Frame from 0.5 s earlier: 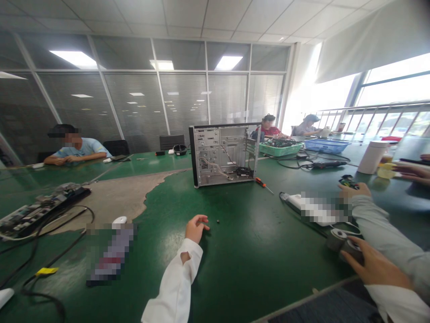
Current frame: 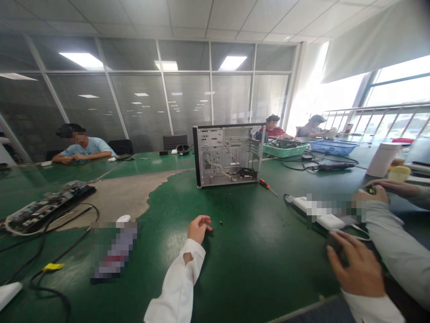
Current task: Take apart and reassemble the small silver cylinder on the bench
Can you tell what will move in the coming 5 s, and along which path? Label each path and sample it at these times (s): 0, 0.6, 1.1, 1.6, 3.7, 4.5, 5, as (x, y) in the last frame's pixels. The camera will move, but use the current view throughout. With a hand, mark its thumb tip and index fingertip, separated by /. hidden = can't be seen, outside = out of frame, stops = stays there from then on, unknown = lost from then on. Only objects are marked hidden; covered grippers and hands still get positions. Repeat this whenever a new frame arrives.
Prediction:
right hand: (328, 248)/(330, 232) (222, 227)/(213, 226) (277, 252)/(265, 249) (350, 239)/(346, 232) unknown

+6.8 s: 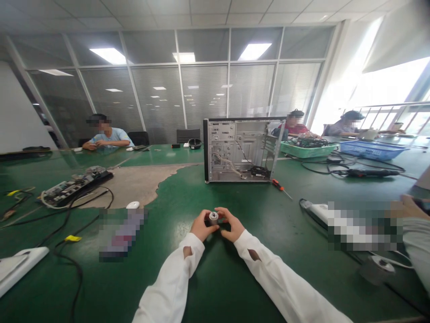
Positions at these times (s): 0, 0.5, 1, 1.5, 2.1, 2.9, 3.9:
left hand: (218, 228)/(214, 216) (216, 226)/(214, 214) (217, 223)/(218, 215) (216, 220)/(221, 215) (214, 218)/(219, 215) (215, 216)/(219, 215) (214, 214)/(217, 213)
right hand: (225, 233)/(216, 211) (224, 234)/(215, 212) (220, 236)/(216, 209) (218, 236)/(217, 209) stops

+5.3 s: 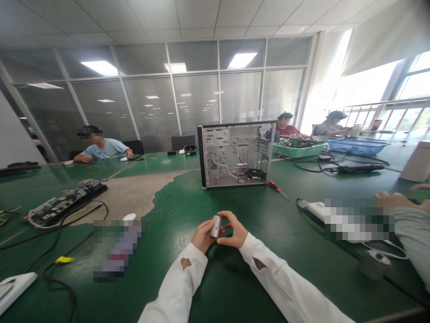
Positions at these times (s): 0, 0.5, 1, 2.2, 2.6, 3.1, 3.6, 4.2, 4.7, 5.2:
small silver cylinder: (216, 226) (216, 227) (216, 228) (224, 229) (222, 226) (218, 220) (221, 221) (216, 221) stops
left hand: (214, 220)/(218, 221) (214, 220)/(218, 221) (214, 220)/(221, 225) (220, 224)/(221, 219) (224, 230)/(216, 212) (218, 226)/(213, 209) (220, 227)/(220, 213) (218, 226)/(216, 218) (218, 228)/(217, 219) (219, 232)/(218, 221)
right hand: (219, 243)/(218, 215) (217, 238)/(218, 221) (221, 230)/(218, 223) (226, 215)/(220, 220) (226, 218)/(221, 220) (221, 229)/(220, 214) (222, 228)/(220, 216) (221, 229)/(220, 216) (228, 231)/(222, 219) (227, 230)/(221, 220)

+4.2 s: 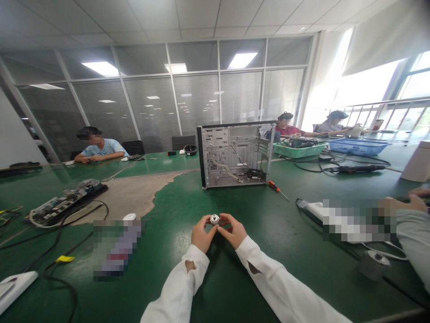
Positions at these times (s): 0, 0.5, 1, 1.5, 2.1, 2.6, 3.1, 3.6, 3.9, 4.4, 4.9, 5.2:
small silver cylinder: (215, 221) (215, 223) (216, 224) (218, 225) (214, 224) (212, 224) (212, 225) (216, 225) (228, 235) (279, 238) (334, 241) (334, 241)
left hand: (217, 226)/(215, 218) (217, 228)/(216, 219) (218, 232)/(217, 221) (220, 233)/(221, 222) (216, 231)/(215, 220) (207, 232)/(211, 218) (204, 232)/(211, 221) (206, 232)/(213, 228) stops
right hand: (220, 229)/(219, 216) (227, 231)/(221, 219) (226, 230)/(220, 220) (223, 225)/(219, 222) (228, 223)/(226, 223) (242, 205)/(242, 209) (244, 205)/(243, 209) (221, 231)/(217, 218) (229, 239)/(223, 228) (320, 232)/(317, 224) (243, 237)/(233, 221) (231, 229)/(222, 230)

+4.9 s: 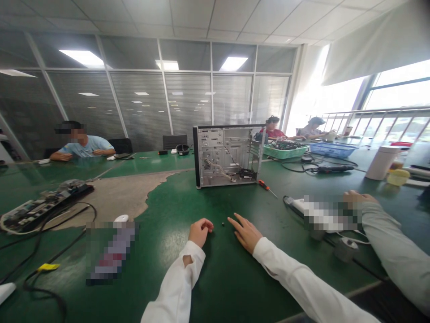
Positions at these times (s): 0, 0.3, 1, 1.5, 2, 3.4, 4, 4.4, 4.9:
small silver cylinder: (345, 249) (345, 249) hidden hidden hidden (209, 220) (210, 220) (209, 221) (212, 224)
left hand: (206, 230)/(213, 227) (205, 230)/(212, 227) (205, 228)/(211, 226) (205, 228)/(211, 226) (205, 228)/(211, 226) (203, 230)/(208, 216) (211, 232)/(209, 219) (211, 231)/(208, 221) (214, 232)/(209, 220)
right hand: (238, 233)/(229, 219) (227, 226)/(218, 228) (318, 219)/(316, 217) (319, 219)/(318, 218) (321, 222)/(322, 222) (210, 233)/(210, 208) (217, 232)/(210, 214) (217, 232)/(208, 216) (216, 238)/(210, 214)

